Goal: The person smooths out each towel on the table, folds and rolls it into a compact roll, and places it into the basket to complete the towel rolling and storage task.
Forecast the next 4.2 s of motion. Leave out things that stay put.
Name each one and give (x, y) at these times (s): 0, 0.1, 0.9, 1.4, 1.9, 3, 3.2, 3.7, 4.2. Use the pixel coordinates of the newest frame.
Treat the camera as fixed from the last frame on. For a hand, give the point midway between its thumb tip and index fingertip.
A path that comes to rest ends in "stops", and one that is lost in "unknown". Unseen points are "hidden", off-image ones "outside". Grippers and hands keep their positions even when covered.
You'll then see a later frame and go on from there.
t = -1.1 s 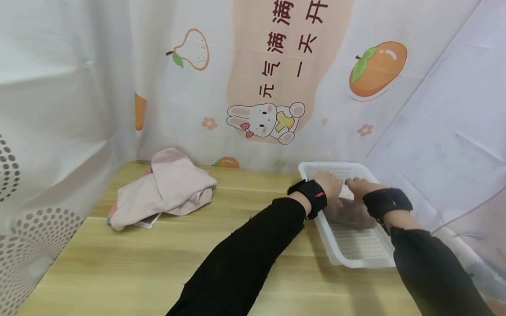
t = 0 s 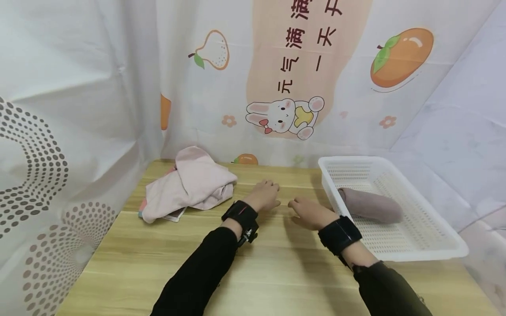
pale pink towel: (191, 183) (191, 183) (191, 183) (191, 180) (192, 178) (221, 188) (229, 194) (250, 218) (262, 222)
left hand: (283, 197) (277, 199) (238, 205) (216, 187) (212, 188) (189, 159) (202, 164) (235, 202) (219, 198)
right hand: (295, 214) (295, 217) (253, 209) (229, 200) (225, 193) (249, 186) (256, 186) (263, 194) (294, 193)

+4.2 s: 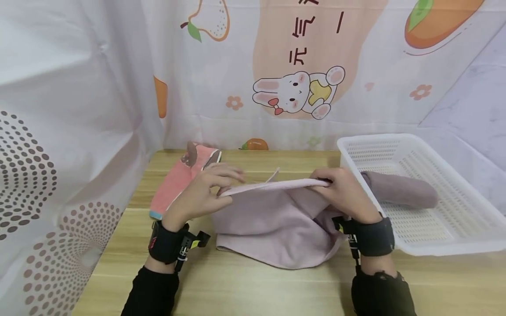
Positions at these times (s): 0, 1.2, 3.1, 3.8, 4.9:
pale pink towel: (277, 219) (265, 210) (241, 228) (244, 197) (245, 214)
left hand: (227, 198) (158, 181) (93, 149) (128, 173) (144, 220)
right hand: (313, 187) (377, 195) (390, 172) (390, 182) (380, 253)

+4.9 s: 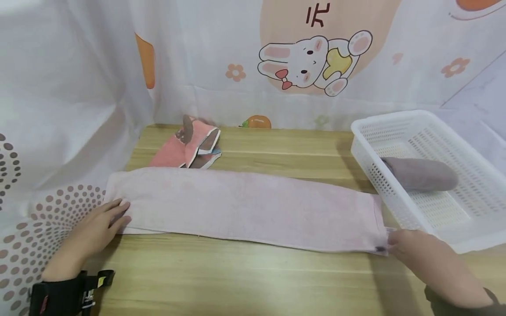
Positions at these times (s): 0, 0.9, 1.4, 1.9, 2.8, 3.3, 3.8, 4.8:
pale pink towel: (249, 208) (244, 208) (249, 208) (282, 210) (334, 224) (283, 227) (288, 217) (273, 223)
coral and brown patterned towel: (190, 148) (190, 148) (190, 148) (200, 154) (227, 157) stops
left hand: (132, 212) (158, 211) (241, 222) (281, 230) unknown
right hand: (398, 251) (377, 228) (385, 198) (403, 173) (382, 175) (284, 193) (232, 209) (305, 197)

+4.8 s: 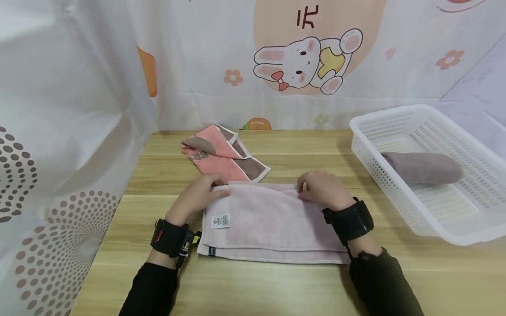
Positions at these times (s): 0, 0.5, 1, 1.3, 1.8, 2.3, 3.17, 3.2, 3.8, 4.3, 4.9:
pale pink towel: (273, 221) (273, 220) (279, 220) (280, 226) (292, 243) (296, 248) (292, 237) (292, 237) (293, 240) stops
left hand: (232, 190) (227, 190) (230, 192) (232, 211) (250, 280) (278, 230) (278, 181) (278, 181) (278, 181) (273, 187) (269, 190)
right hand: (304, 195) (312, 185) (325, 196) (323, 190) (302, 186) (312, 185) (316, 186) (316, 186) (318, 190) (321, 195) (320, 197)

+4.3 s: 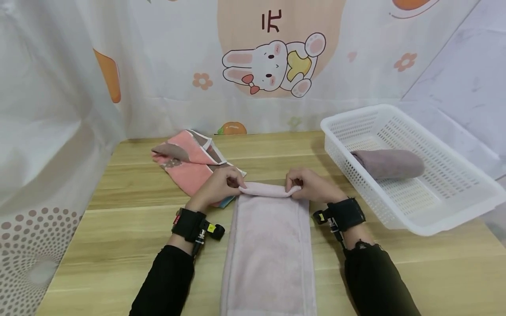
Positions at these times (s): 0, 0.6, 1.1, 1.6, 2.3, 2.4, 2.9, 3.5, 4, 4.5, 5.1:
pale pink towel: (270, 246) (269, 245) (269, 244) (270, 243) (269, 240) (269, 240) (270, 243) (269, 243) (268, 240) (269, 226) (269, 227)
left hand: (248, 191) (244, 194) (248, 193) (250, 193) (244, 194) (244, 195) (241, 199) (245, 203) (247, 193) (245, 190) (243, 193)
right hand: (296, 196) (294, 198) (295, 195) (294, 198) (292, 199) (293, 199) (290, 205) (289, 199) (291, 201) (293, 194) (297, 195)

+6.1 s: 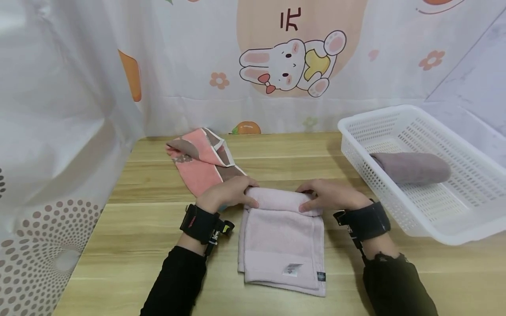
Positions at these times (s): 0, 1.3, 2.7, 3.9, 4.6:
pale pink towel: (281, 233) (278, 209) (282, 216) (281, 193) (280, 195)
left hand: (264, 201) (256, 191) (264, 201) (266, 192) (274, 199)

